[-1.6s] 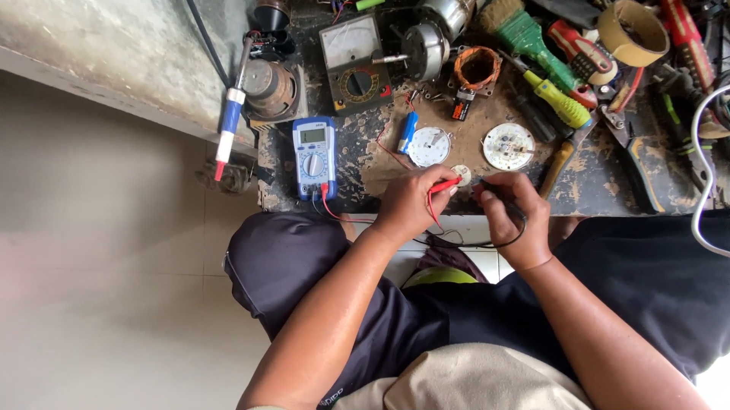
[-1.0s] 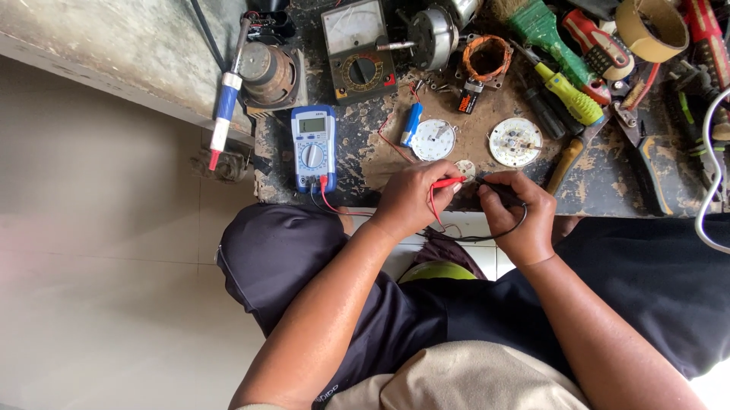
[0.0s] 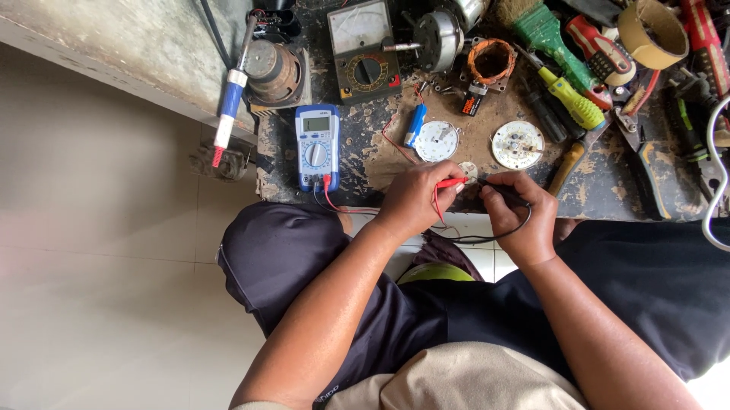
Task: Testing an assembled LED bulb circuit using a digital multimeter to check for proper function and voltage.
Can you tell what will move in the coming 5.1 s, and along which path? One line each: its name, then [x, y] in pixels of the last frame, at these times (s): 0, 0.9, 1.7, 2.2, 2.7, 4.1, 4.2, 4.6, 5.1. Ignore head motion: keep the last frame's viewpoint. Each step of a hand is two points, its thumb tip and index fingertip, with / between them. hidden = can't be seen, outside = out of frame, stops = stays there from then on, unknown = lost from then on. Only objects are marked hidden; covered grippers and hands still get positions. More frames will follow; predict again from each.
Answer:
red multimeter probe: [452, 182] [455, 175] [454, 173] [448, 164] [450, 154] [453, 139] stops
left hand: [454, 187]/[462, 182] [458, 178]/[464, 174] [457, 179]/[463, 172] [455, 170]/[459, 167] [459, 163]/[460, 163] [462, 147]/[455, 159] stops

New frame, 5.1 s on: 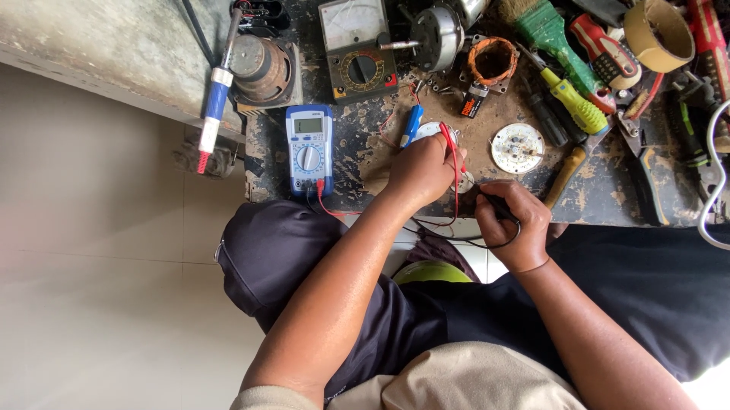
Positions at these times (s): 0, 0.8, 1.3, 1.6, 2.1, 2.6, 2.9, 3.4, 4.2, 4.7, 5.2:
red multimeter probe: [451, 142] [451, 141] [450, 143] [451, 151] [448, 177] [443, 180] [444, 185] [441, 185] [441, 195] [459, 191] [438, 169]
black multimeter probe: [495, 202] [494, 203] [496, 202] [499, 201] [498, 201] [498, 201] [500, 194] [504, 189] [502, 190] [499, 195] [501, 187]
left hand: [460, 153]/[453, 164] [458, 156]/[454, 163] [461, 156]/[453, 160] [459, 163]/[452, 164] [455, 184]/[456, 180] [452, 187]/[456, 182] [450, 193]/[455, 185] [450, 193]/[453, 186] [450, 201]/[448, 195] [464, 189]/[460, 189] [438, 178]/[435, 174]
right hand: [483, 197]/[482, 191] [482, 196]/[481, 191] [483, 194]/[482, 188] [484, 193]/[483, 187] [483, 195]/[481, 191] [477, 198]/[475, 192] [478, 194]/[475, 188] [484, 189]/[480, 185] [485, 192]/[482, 188] [486, 193]/[487, 189] [487, 185]/[489, 176]

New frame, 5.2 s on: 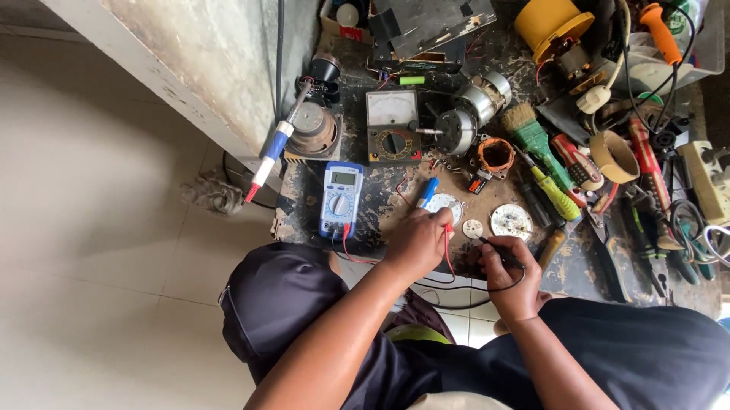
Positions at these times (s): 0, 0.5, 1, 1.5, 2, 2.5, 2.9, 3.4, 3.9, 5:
red multimeter probe: [448, 229] [441, 219] [443, 218] [442, 218] [440, 213] [438, 206] [437, 205] [440, 205] [439, 205] [427, 213]
black multimeter probe: [498, 251] [473, 233] [472, 230] [480, 226] [482, 233] stops
left hand: [447, 236]/[445, 232] [444, 226]/[443, 223] [445, 224]/[443, 222] [443, 224]/[444, 222] [441, 219]/[443, 216] [438, 216]/[441, 213] [439, 215]/[442, 212] [441, 215]/[442, 213] [441, 214]/[441, 211] [435, 211]/[438, 203]
right hand: [487, 248]/[489, 241] [460, 230]/[463, 224] [460, 227]/[460, 223] [466, 219]/[468, 214] [465, 227]/[463, 223] [470, 225]/[469, 222] [462, 228]/[461, 225] [466, 225]/[464, 225] [466, 227]/[466, 225] [467, 215]/[466, 215]

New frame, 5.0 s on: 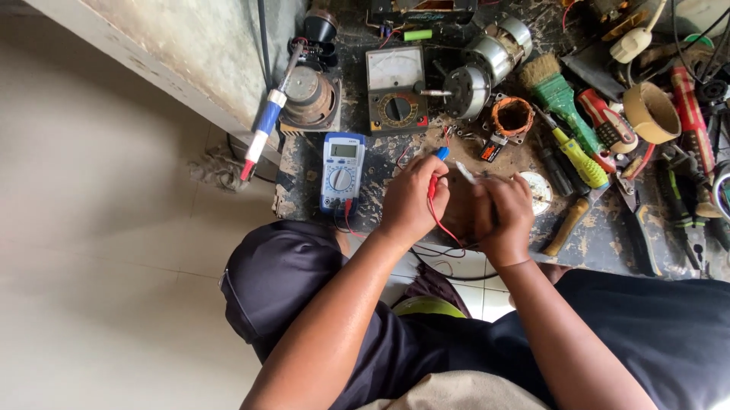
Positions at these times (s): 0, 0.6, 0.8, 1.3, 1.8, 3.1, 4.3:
red multimeter probe: [433, 186] [444, 204] [450, 207] [441, 220] [422, 195] [441, 218] [441, 211]
black multimeter probe: [492, 207] [524, 209] [524, 209] [509, 211] [559, 259] [527, 217] [529, 223]
medium white round LED board: [467, 174] [485, 190] [486, 191] [476, 196] [463, 171] [479, 197] [481, 202]
left hand: [441, 183]/[444, 175] [472, 192]/[469, 191] [476, 193]/[471, 193] [464, 200]/[459, 203] [450, 177]/[451, 180] [470, 199]/[467, 198] [488, 211]/[487, 204]
right hand: [477, 186]/[477, 186] [499, 194]/[502, 191] [494, 198]/[500, 194] [486, 203]/[491, 195] [544, 254]/[536, 232] [496, 196]/[490, 203] [490, 205]/[486, 206]

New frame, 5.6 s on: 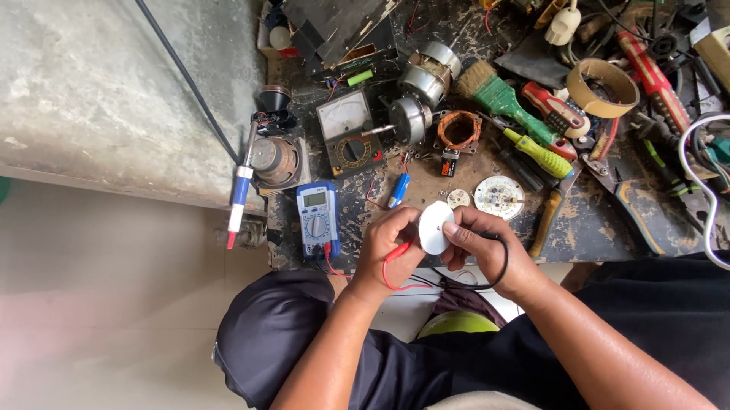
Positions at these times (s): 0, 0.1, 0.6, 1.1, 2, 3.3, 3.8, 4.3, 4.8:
red multimeter probe: [398, 251] [395, 250] [396, 253] [401, 253] [380, 240] [386, 229] [401, 224] [401, 228] [406, 232]
black multimeter probe: [488, 236] [485, 237] [481, 240] [481, 241] [489, 240] [488, 232] [500, 204] [508, 195] [508, 198]
medium white round LED board: [436, 228] [433, 228] [431, 228] [432, 227] [433, 226] [435, 214] [425, 218] stops
large white round LED board: [498, 198] [498, 198] [498, 198] [498, 198] [498, 198] [498, 198] [498, 198] [489, 194] [473, 197]
left hand: [427, 230]/[428, 229] [428, 229]/[427, 230] [425, 229]/[425, 229] [425, 232]/[425, 231] [420, 224]/[427, 222] [420, 207]/[423, 208] [421, 217]/[421, 213] [403, 206]/[405, 190] [430, 210]/[429, 198]
right hand: [444, 224]/[442, 242] [442, 226]/[441, 246] [437, 225]/[441, 252] [439, 226]/[440, 254] [442, 225]/[447, 250] [452, 211]/[450, 228] [493, 200]/[492, 183] [494, 201]/[493, 179] [473, 197]/[483, 183]

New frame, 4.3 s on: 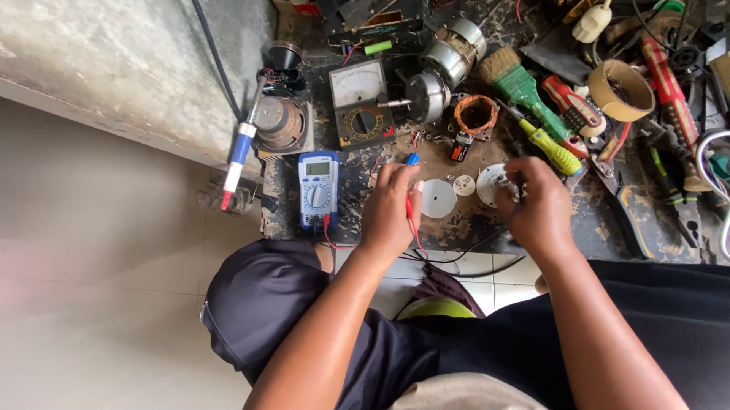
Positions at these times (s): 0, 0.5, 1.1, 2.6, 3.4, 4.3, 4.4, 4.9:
red multimeter probe: [409, 208] [416, 213] [403, 218] [398, 208] [408, 201] [422, 195] stops
black multimeter probe: [519, 188] [524, 190] [530, 205] [459, 223] [488, 210] [501, 198] stops
large white round LED board: [497, 186] [484, 187] [477, 196] [436, 195] [459, 189] [465, 183] [463, 184] [458, 185]
left hand: [415, 186]/[418, 171] [445, 193]/[444, 181] [451, 196]/[446, 201] [425, 201]/[416, 175] [452, 192]/[453, 184] [461, 185]/[459, 173] [461, 185]/[459, 174] [445, 183]/[445, 175]
right hand: [504, 193]/[507, 170] [488, 185]/[501, 172] [497, 195]/[494, 184] [437, 222]/[442, 207] [457, 217]/[476, 203] [460, 206]/[488, 193] stops

